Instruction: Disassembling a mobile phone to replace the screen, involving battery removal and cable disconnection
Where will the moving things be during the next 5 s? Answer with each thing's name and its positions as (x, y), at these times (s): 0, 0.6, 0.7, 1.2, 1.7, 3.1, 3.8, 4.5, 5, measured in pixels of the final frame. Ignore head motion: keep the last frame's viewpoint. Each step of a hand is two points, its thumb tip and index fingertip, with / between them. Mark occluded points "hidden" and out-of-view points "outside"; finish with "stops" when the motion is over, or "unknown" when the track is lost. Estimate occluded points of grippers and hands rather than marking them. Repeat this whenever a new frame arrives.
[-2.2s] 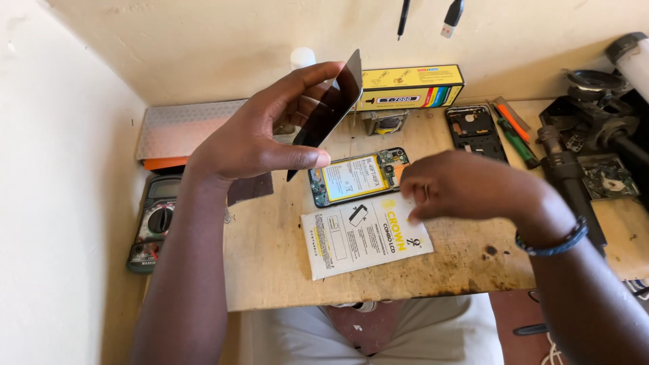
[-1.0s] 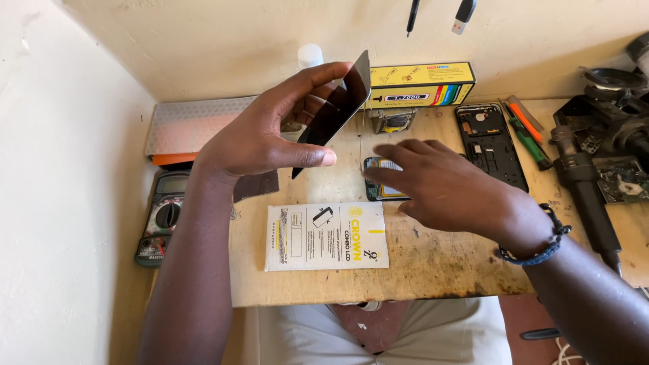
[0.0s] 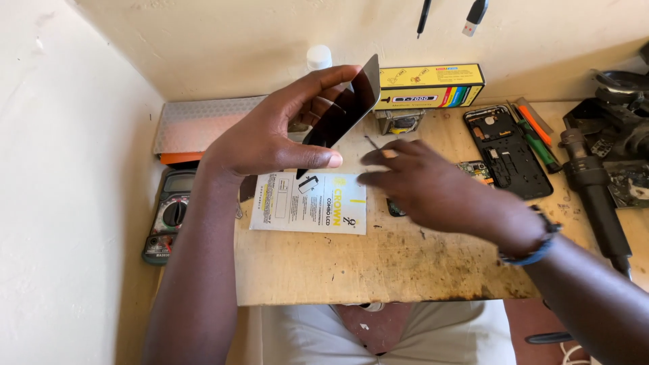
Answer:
black replacement phone screen with flex cable: (343, 112) (373, 134) (380, 133) (365, 140) (355, 179) (347, 193) (350, 180) (335, 189) (327, 193)
opened phone body with battery: (469, 172) (469, 172) (469, 172) (469, 172) (469, 172) (436, 190) (432, 189) (446, 198) (446, 198)
left hand: (337, 159)/(357, 71) (363, 182)/(396, 97) (366, 181)/(405, 96) (360, 183)/(387, 100) (339, 214)/(373, 148) (349, 231)/(359, 169) (376, 202)/(381, 157) (363, 124)/(387, 140) (374, 135)/(383, 172)
right hand: (395, 193)/(357, 185) (410, 224)/(396, 160) (401, 221)/(377, 147) (393, 206)/(366, 139) (440, 174)/(423, 163) (437, 225)/(418, 164) (436, 224)/(415, 164) (397, 200)/(383, 149) (425, 168)/(393, 151)

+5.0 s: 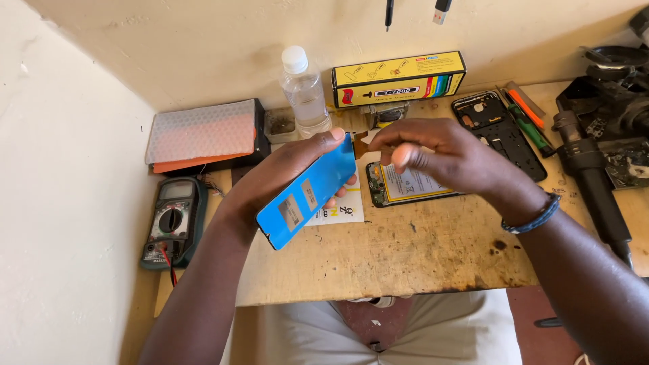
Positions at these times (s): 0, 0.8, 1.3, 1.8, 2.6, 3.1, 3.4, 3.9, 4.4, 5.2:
black replacement phone screen with flex cable: (307, 191) (309, 193) (343, 190) (303, 200) (319, 209) stops
clear bubble wrap sleeve: (201, 132) (201, 132) (201, 132) (201, 132) (228, 127) (242, 106) (316, 123) (368, 144) (405, 100) (398, 107)
orange protective film: (200, 161) (200, 161) (200, 161) (200, 161) hidden hidden (364, 148) (318, 159) (375, 180) (378, 184)
left hand: (342, 130)/(360, 166) (342, 156)/(365, 150) (360, 171)/(372, 133) (349, 215)/(356, 173) (239, 149)/(232, 117) (233, 128)/(235, 127) (344, 174)/(336, 169) (390, 211)/(388, 201) (350, 191)/(329, 185) (354, 167)/(365, 137)
right hand: (398, 159)/(371, 145) (412, 156)/(383, 134) (382, 189)/(358, 158) (411, 179)/(395, 158) (408, 186)/(396, 176) (403, 181)/(395, 182) (407, 138)/(387, 162) (396, 152)/(392, 157) (442, 122)/(433, 112) (426, 129)/(414, 112)

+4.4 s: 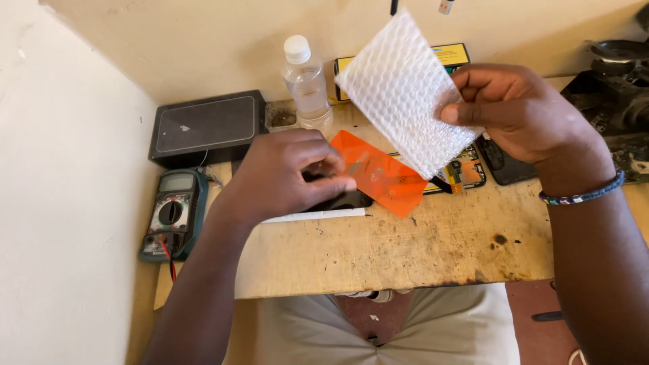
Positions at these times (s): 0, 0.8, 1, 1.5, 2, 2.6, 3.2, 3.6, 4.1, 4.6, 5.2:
black replacement phone screen with flex cable: (330, 203) (330, 203) (330, 203) (330, 203) (330, 203) (330, 203) (342, 187) (334, 181) (308, 170) (306, 156) (323, 157)
clear bubble wrap sleeve: (408, 93) (399, 101) (403, 119) (405, 118) (409, 106) (416, 102) (417, 115) (421, 98) (399, 133) (372, 178) (379, 202)
orange protective film: (378, 173) (380, 178) (377, 179) (375, 181) (250, 131) (212, 118) stops
left hand: (352, 184)/(331, 179) (356, 161)/(367, 130) (355, 162)/(364, 137) (363, 176)/(355, 151) (221, 107)/(220, 110) (298, 146)/(304, 116) (357, 215)/(363, 159) (352, 209)/(362, 150) (332, 194)/(350, 130) (325, 182)/(334, 111) (351, 184)/(352, 117)
right hand: (446, 115)/(437, 105) (429, 123)/(418, 105) (427, 135)/(415, 116) (428, 126)/(417, 113) (434, 121)/(430, 109) (442, 113)/(442, 96) (440, 124)/(430, 111) (443, 112)/(442, 98) (422, 151)/(408, 123) (399, 167)/(388, 157) (393, 180)/(365, 144)

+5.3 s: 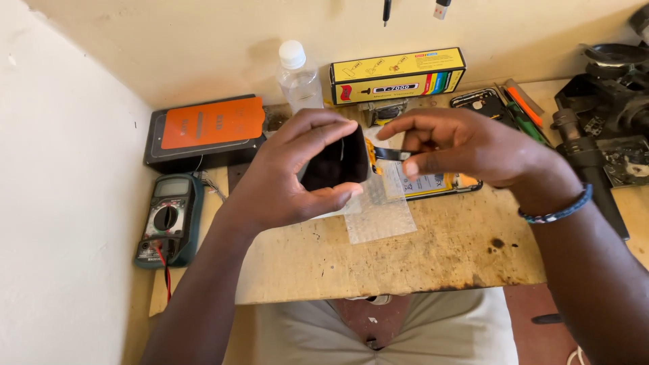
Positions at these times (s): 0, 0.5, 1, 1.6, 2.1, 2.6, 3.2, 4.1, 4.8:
black replacement phone screen with flex cable: (331, 165) (355, 189) (314, 184) stops
left hand: (356, 190)/(356, 127) (372, 212)/(373, 164) (421, 191)/(407, 169) (439, 185)/(433, 169) (426, 175)/(429, 181) (424, 177)/(432, 183) (419, 181)/(449, 183) (427, 177)/(435, 183) (432, 184)/(435, 189)
right hand: (406, 169)/(378, 138) (423, 168)/(414, 165) (423, 170)/(410, 162) (409, 132)/(400, 139) (406, 137)/(395, 138) (410, 136)/(395, 136) (410, 137)/(394, 135) (409, 139)/(391, 136) (408, 143)/(391, 137)

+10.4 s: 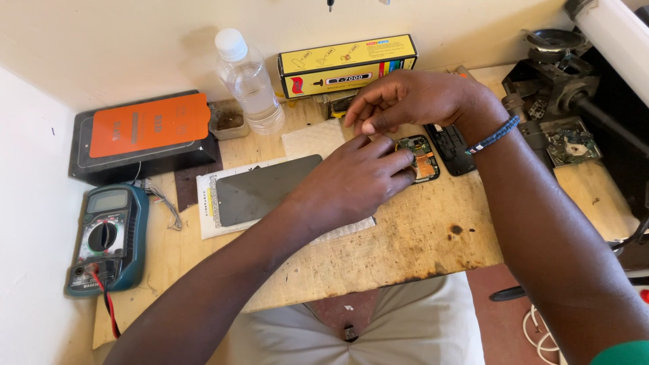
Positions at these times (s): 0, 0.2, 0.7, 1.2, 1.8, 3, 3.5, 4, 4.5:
left hand: (392, 174)/(399, 180) (390, 173)/(401, 179) (391, 177)/(404, 175) (392, 177)/(400, 177) (385, 186)/(404, 179) (386, 167)/(409, 170) (403, 176)/(404, 170) (407, 182)/(400, 173) (412, 192)/(405, 178)

